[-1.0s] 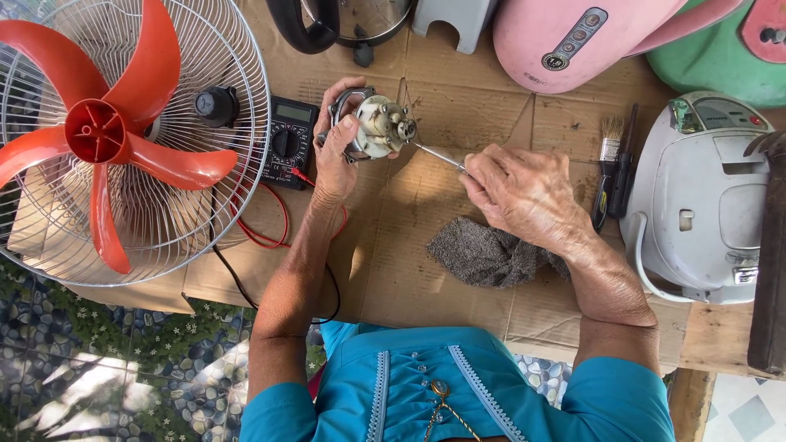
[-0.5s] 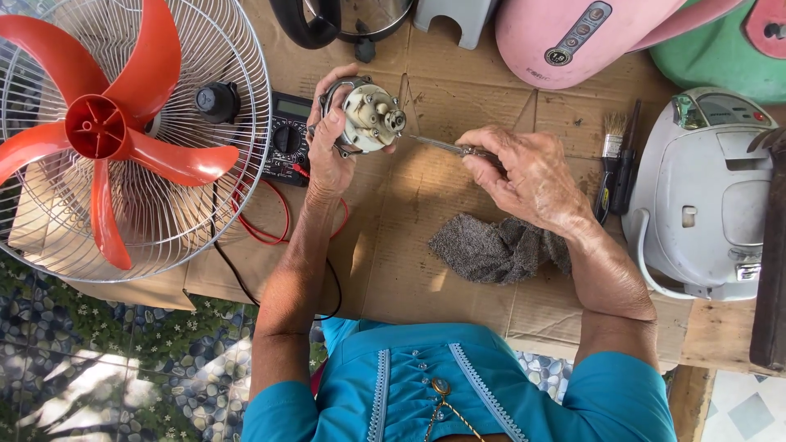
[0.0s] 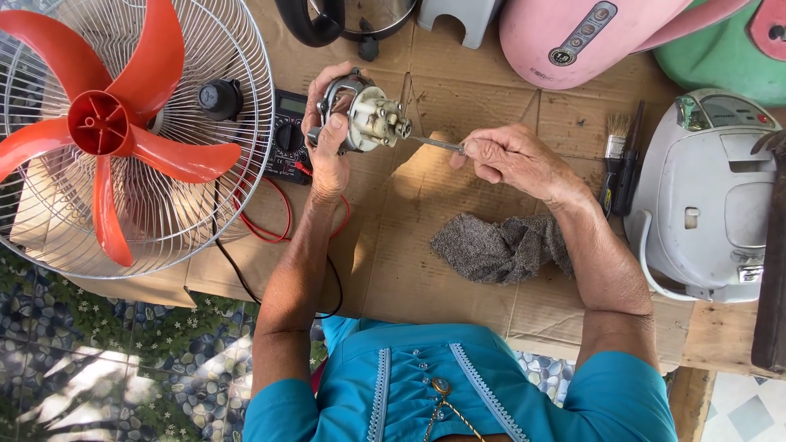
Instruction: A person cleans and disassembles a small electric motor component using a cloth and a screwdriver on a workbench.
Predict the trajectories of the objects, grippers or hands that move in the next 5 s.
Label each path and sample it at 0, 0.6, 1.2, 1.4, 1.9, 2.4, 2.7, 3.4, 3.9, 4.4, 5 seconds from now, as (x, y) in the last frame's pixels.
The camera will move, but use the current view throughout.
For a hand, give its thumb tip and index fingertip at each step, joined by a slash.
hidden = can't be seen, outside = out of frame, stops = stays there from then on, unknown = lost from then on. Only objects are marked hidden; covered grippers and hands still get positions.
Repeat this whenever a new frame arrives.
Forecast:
small electric motor with white housing: (364, 117) (366, 118) (360, 114) (368, 111) (374, 118) (387, 117) (399, 100) (401, 95) (396, 107) (401, 115) (389, 122)
screwdriver: (461, 147) (453, 155) (439, 148) (454, 145) (459, 148) (474, 156) (481, 130) (490, 127) (479, 142) (484, 144) (474, 148)
left hand: (343, 117)/(348, 72) (341, 103)/(358, 78) (335, 92)/(351, 77) (343, 95)/(350, 71) (351, 100)/(361, 75) (365, 98)/(378, 72) (370, 68)/(397, 66) (377, 63)/(397, 54) (377, 86)/(384, 66) (366, 79)/(413, 87) (352, 90)/(411, 86)
right hand: (466, 144)/(458, 170) (451, 157)/(453, 148) (454, 146)/(441, 136) (455, 152)/(452, 144) (469, 149)/(461, 139) (476, 152)/(466, 173) (494, 125)/(486, 118) (493, 131)/(500, 115) (483, 140)/(488, 141) (485, 153)/(477, 136) (471, 154)/(461, 147)

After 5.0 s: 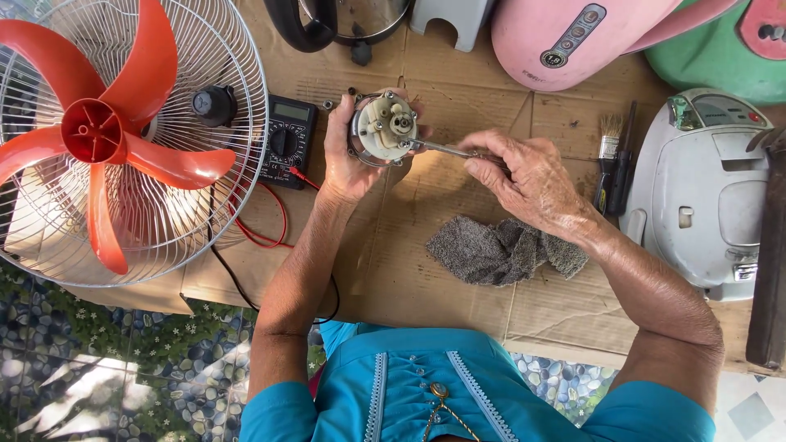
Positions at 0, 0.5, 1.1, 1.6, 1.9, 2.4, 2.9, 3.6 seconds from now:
small electric motor with white housing: (383, 128) (384, 127) (395, 139) (396, 134) (386, 131) (378, 129) (375, 130) (382, 144)
screwdriver: (467, 153) (470, 161) (477, 174) (471, 173) (470, 160) (468, 162) (465, 152) (467, 159)
left hand: (346, 97)/(405, 92) (347, 101)/(390, 83) (376, 127)/(392, 90) (378, 119)/(391, 95) (361, 108)/(381, 96) (345, 115)/(383, 91) (333, 109)/(386, 93) (343, 118)/(398, 108)
right hand: (464, 159)/(454, 152) (471, 163)/(468, 167) (476, 173)/(474, 188) (476, 178)/(472, 168) (482, 148)/(479, 151) (465, 166)/(467, 157) (463, 153)/(466, 148) (462, 163)/(465, 150)

